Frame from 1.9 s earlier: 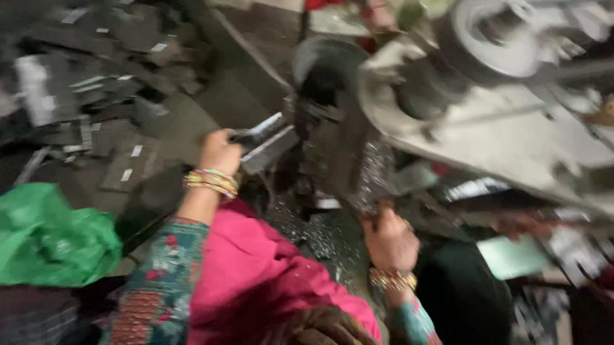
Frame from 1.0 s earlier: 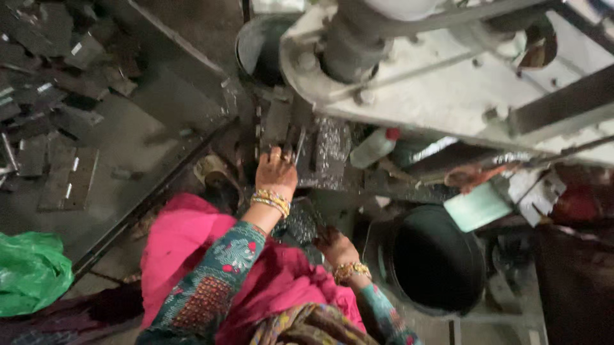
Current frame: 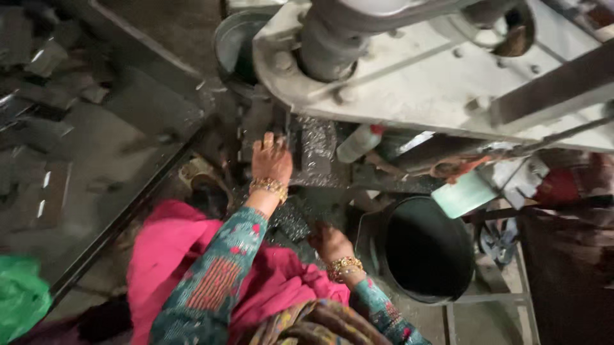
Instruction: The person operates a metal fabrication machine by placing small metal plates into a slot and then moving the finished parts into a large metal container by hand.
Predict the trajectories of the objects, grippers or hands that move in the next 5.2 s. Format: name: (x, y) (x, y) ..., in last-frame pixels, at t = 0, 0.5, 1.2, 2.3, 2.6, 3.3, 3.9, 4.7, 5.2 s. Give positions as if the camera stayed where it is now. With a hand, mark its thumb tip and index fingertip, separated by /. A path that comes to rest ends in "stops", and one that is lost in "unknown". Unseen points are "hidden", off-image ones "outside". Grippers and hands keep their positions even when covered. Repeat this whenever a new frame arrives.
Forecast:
steel hinge: (282, 131) (282, 130) (285, 153) (281, 154) (282, 152) (282, 129) (280, 122) hidden hidden
dark metal machine lever: (313, 224) (316, 228) (312, 189) (308, 196) (315, 240) (313, 204) (316, 236) (334, 212) (327, 203)
left hand: (286, 153)/(284, 149) (285, 155)/(281, 154) (277, 194)/(276, 166) (283, 170)/(280, 166) (281, 176)/(277, 170) (287, 158)/(283, 155) (285, 143)/(280, 140) outside (53, 177)/(30, 156)
right hand: (307, 241)/(316, 231) (307, 232)/(316, 231) (313, 199)/(322, 180) (305, 212)/(322, 191) (308, 246)/(310, 239) (315, 219)/(320, 213) (310, 241)/(318, 225) (340, 207)/(348, 191) (330, 206)/(342, 188)

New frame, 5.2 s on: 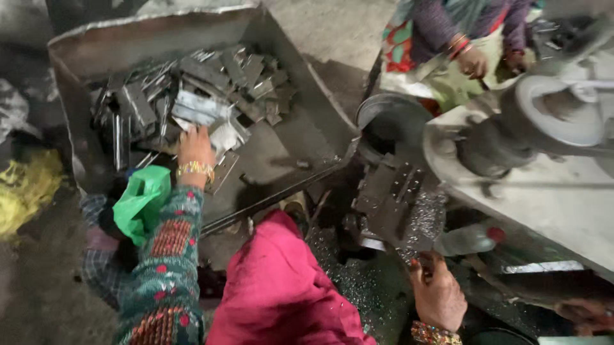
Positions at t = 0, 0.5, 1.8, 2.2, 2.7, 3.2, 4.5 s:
steel hinge: hidden (216, 142) (381, 200) (380, 185) (384, 186) (385, 175) (376, 201)
shiny steel hinge: (203, 105) (262, 129) stops
dark metal machine lever: (411, 259) (405, 255) (375, 283) (391, 248) (387, 256) (386, 268) (389, 250)
left hand: (209, 147)/(204, 128) (228, 164)/(227, 149) (370, 217)/(374, 205) (378, 207)/(371, 200) (380, 206)/(376, 200) (382, 199)/(382, 188) (371, 219)/(379, 211)
right hand: (414, 263)/(430, 252) (409, 257)/(425, 246) (371, 293)/(382, 293) (382, 254)/(402, 247) (376, 272)/(393, 269) (377, 280)/(391, 274) (380, 258)/(400, 250)

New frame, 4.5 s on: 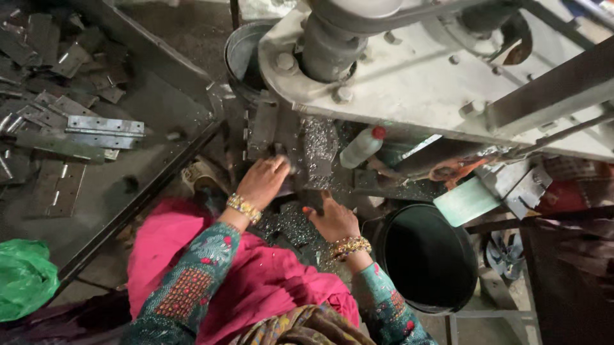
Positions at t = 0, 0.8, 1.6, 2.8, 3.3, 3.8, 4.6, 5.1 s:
steel hinge: (284, 156) (295, 157) (290, 139) (281, 124) hidden hidden hidden hidden
shiny steel hinge: (106, 127) (106, 127) (106, 127) (106, 127) (125, 142) (128, 140) (284, 149) (285, 147)
dark metal machine lever: (313, 198) (313, 192) (318, 213) (320, 233) (328, 199) (328, 194) (319, 206) (323, 226)
left hand: (286, 176)/(290, 165) (291, 180)/(287, 169) (290, 163)/(285, 164) (292, 141)/(293, 131) (128, 145)/(133, 124) (129, 128)/(134, 128) (287, 171)/(287, 159) (285, 165)/(288, 150)
right hand: (305, 210)/(324, 193) (304, 202)/(323, 182) (311, 221)/(324, 209) (316, 244)/(321, 239) (325, 205)/(338, 191) (325, 202)/(335, 188) (312, 214)/(335, 196) (315, 228)/(325, 220)

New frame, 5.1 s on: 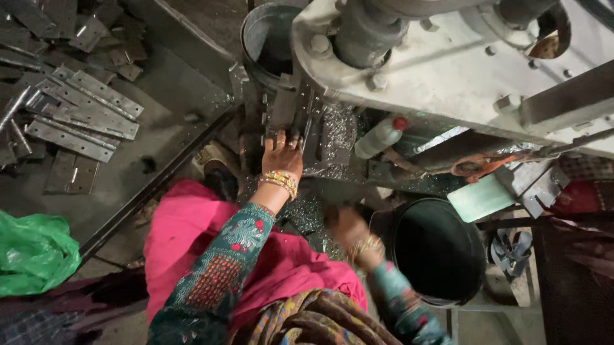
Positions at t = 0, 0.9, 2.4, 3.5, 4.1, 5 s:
shiny steel hinge: (300, 134) (301, 119) (312, 151) (298, 138) (300, 133) (306, 112)
dark metal machine lever: (332, 216) (323, 216) (335, 178) (325, 202) (328, 216) (325, 186)
left hand: (296, 152)/(299, 138) (300, 151)/(296, 134) (298, 165)/(313, 150) (294, 155)/(293, 148) (295, 155)/(293, 149) (305, 142)/(300, 141)
right hand: (325, 218)/(334, 210) (320, 234)/(323, 227) (334, 186)/(349, 173) (322, 215)/(330, 207) (322, 220)/(327, 214) (323, 203)/(337, 200)

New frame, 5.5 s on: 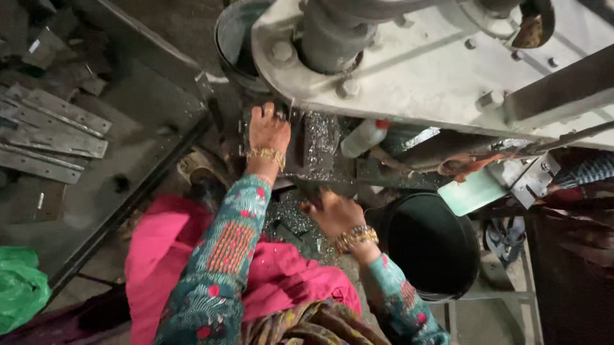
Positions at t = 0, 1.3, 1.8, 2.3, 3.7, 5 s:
steel hinge: (63, 139) (63, 139) (66, 150) (145, 141) (281, 133) (281, 122)
dark metal machine lever: (313, 195) (333, 192) (333, 188) (322, 196) (315, 218) (312, 215)
left hand: (283, 129)/(280, 128) (122, 155)/(113, 139) (95, 152)/(97, 145) (151, 152)/(139, 138) (280, 151)/(279, 142) (285, 141)/(280, 133)
right hand: (310, 210)/(326, 203) (329, 196)/(345, 173) (330, 198)/(343, 177) (316, 197)/(328, 180) (313, 232)/(323, 228) (310, 239)/(316, 233)

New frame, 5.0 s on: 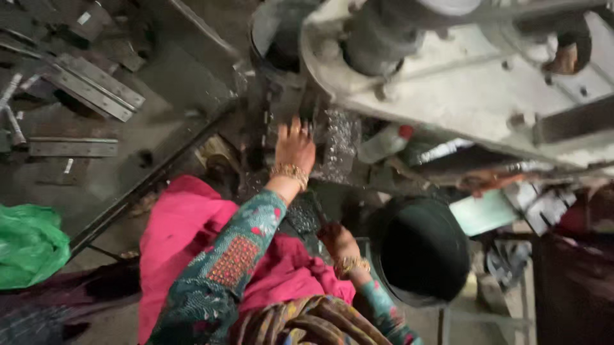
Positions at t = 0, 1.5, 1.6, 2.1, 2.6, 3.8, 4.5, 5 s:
steel hinge: (305, 123) (308, 161) (308, 164) (304, 155) (301, 137) (303, 126) (303, 133) (304, 107)
dark metal machine lever: (321, 217) (324, 200) (326, 207) (325, 213) (323, 219) (326, 212) (329, 239) (330, 224)
left hand: (306, 142)/(302, 133) (290, 178)/(294, 168) (294, 177)/(299, 170) (298, 172)/(295, 167) (302, 156)/(299, 152) (304, 157)/(300, 157) (301, 150)/(301, 139) (308, 124)/(307, 124)
right hand: (318, 239)/(323, 235) (317, 208)/(328, 204) (318, 214)/(330, 211) (319, 226)/(329, 219) (320, 227)/(328, 224) (326, 216)/(335, 215) (318, 239)/(327, 233) (333, 240)/(330, 232)

